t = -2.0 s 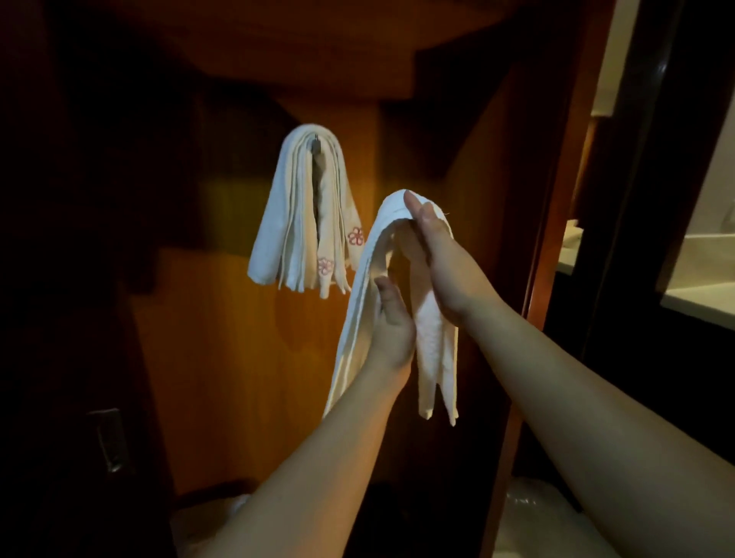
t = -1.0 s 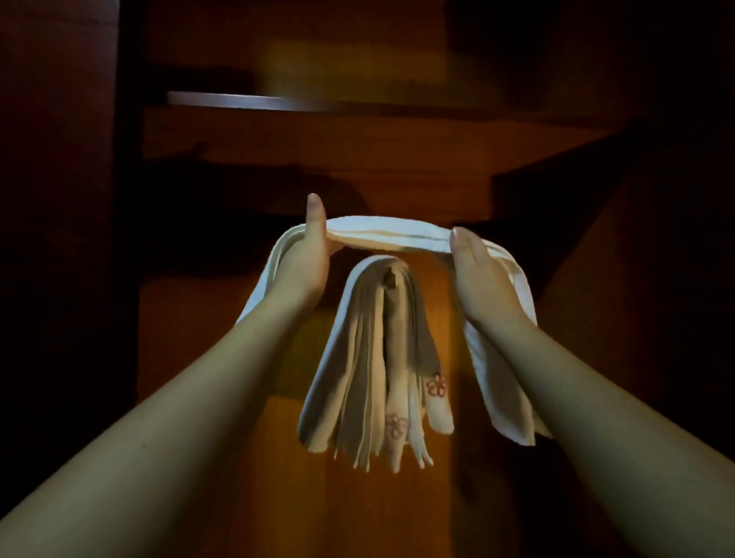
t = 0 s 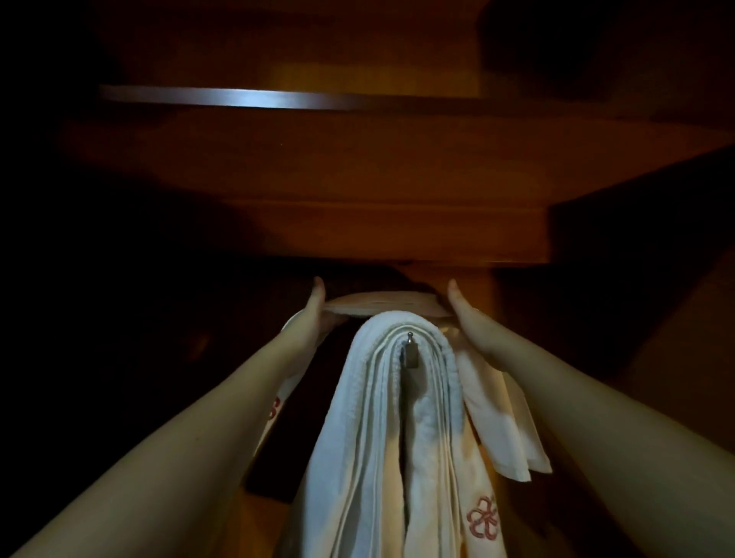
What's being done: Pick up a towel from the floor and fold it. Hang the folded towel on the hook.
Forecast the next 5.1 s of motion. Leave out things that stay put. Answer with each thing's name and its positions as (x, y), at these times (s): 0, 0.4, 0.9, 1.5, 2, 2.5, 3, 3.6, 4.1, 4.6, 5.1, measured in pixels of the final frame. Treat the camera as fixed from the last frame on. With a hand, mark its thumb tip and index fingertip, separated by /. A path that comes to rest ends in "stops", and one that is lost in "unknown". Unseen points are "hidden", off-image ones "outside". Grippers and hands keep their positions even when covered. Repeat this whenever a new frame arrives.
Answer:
white towel with red flower emblem: (385, 301) (385, 305) (343, 350) (283, 491) stops
left hand: (320, 276)/(349, 313) (309, 279)/(341, 307) (303, 328)/(338, 379) (298, 392)/(334, 423) outside unknown
right hand: (448, 275)/(425, 311) (457, 279)/(436, 306) (476, 334)/(451, 364) (504, 401)/(469, 431) outside unknown

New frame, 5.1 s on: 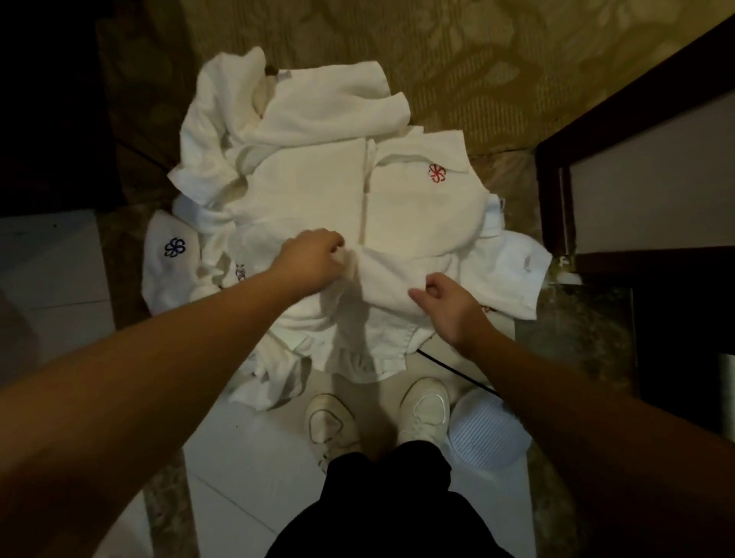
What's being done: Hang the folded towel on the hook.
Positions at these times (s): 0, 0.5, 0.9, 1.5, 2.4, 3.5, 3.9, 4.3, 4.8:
white terry hand towel: (362, 270) (355, 267) (211, 41) hidden hidden hidden hidden hidden hidden
left hand: (339, 263)/(339, 242) (381, 209)/(364, 190) unknown
right hand: (411, 290)/(424, 300) (385, 212)/(398, 206) (249, 91)/(311, 110) unknown

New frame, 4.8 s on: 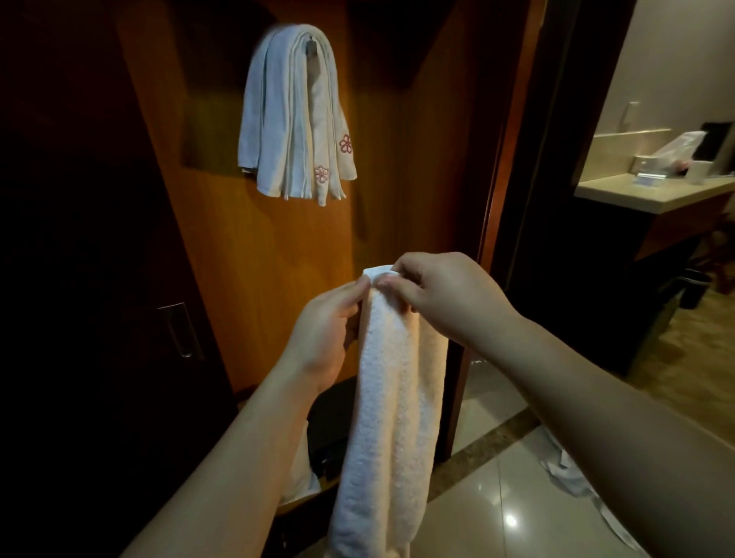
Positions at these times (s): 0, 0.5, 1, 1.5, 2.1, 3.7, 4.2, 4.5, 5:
white terry hand towel: (393, 420) (384, 437) (365, 420) (376, 427) (410, 456) (387, 462) (392, 481) (395, 491) (407, 438)
left hand: (363, 278)/(396, 281) (381, 314)/(396, 306) (322, 302)/(341, 298) (315, 318)/(332, 311) (337, 330)/(349, 325) (390, 396)/(410, 388) unknown
right hand: (378, 271)/(385, 280) (366, 298)/(386, 306) (433, 331)/(440, 334) (455, 300)/(449, 306) (451, 350)/(429, 344) (399, 390)/(377, 382) unknown

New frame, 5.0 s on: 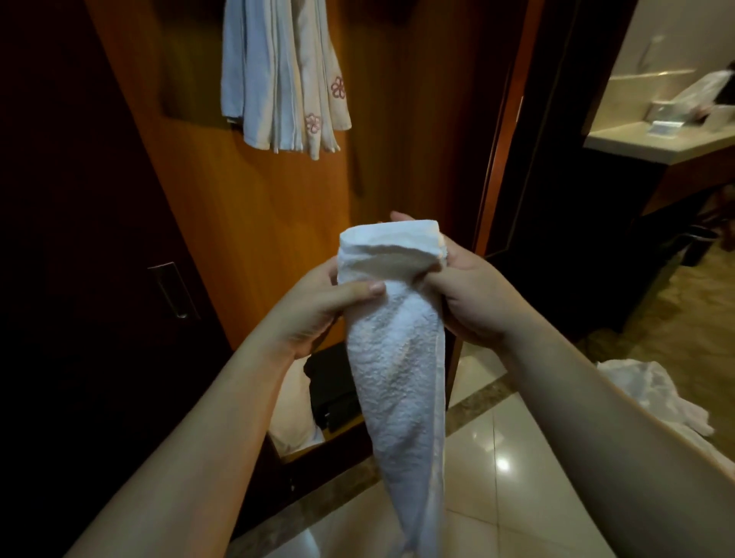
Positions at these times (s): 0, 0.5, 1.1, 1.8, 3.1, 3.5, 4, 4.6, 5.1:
white terry hand towel: (399, 391) (378, 367) (378, 328) (376, 310) (359, 321) (359, 328) (368, 327) (409, 258) (404, 230)
left hand: (382, 283)/(387, 257) (379, 195)/(379, 195) (372, 133)/(372, 135) (353, 104)/(359, 106) (339, 69)/(334, 80) (370, 70)/(372, 76) (358, 72)/(343, 85) (356, 201)/(357, 206) (416, 271)/(401, 267)
right hand: (404, 282)/(386, 224) (386, 324)/(393, 290) (386, 288)/(396, 278) (415, 259)/(411, 254) (387, 332)/(362, 331) (393, 352)/(405, 365) (369, 341)/(367, 341) (446, 213)/(405, 238) (436, 205)/(397, 217)

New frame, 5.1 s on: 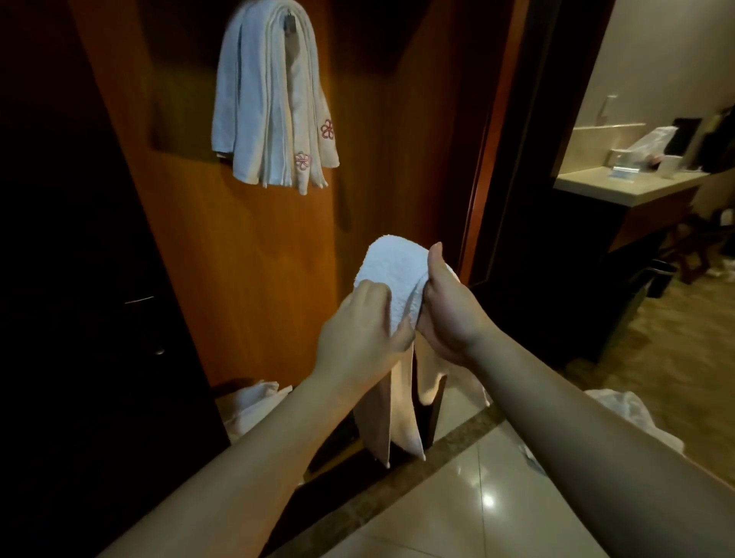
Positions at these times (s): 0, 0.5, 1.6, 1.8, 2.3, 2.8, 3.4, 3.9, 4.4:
white terry hand towel: (396, 270) (390, 276) (417, 267) (436, 246) (449, 248) (438, 249) (426, 292) (428, 348) (430, 360)
left hand: (408, 310)/(394, 307) (400, 318)/(387, 311) (339, 344)/(341, 346) (337, 362)/(331, 360) (310, 375)/(312, 370) (293, 340)/(298, 327) (273, 396)/(284, 393) (316, 441)/(306, 416) (318, 462)/(314, 442)
right hand: (428, 248)/(388, 256) (417, 250)/(377, 266) (430, 251)/(432, 288) (459, 228)/(444, 253) (473, 223)/(467, 240) (489, 220)/(491, 214) (468, 273)/(459, 263) (465, 323)/(461, 330) (467, 333)/(463, 333)

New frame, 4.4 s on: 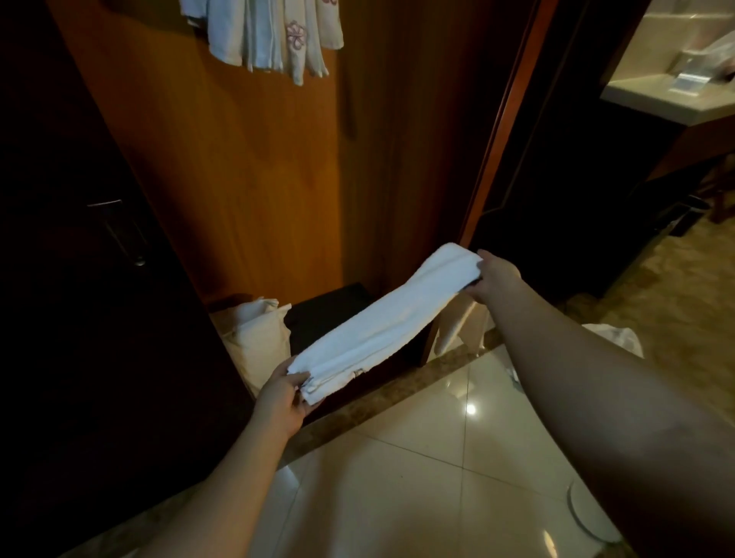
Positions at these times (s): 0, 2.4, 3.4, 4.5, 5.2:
white terry hand towel: (431, 288) outside outside outside outside
left hand: (308, 379)/(305, 360) outside outside outside outside
right hand: (475, 261)/(471, 260) outside outside outside outside

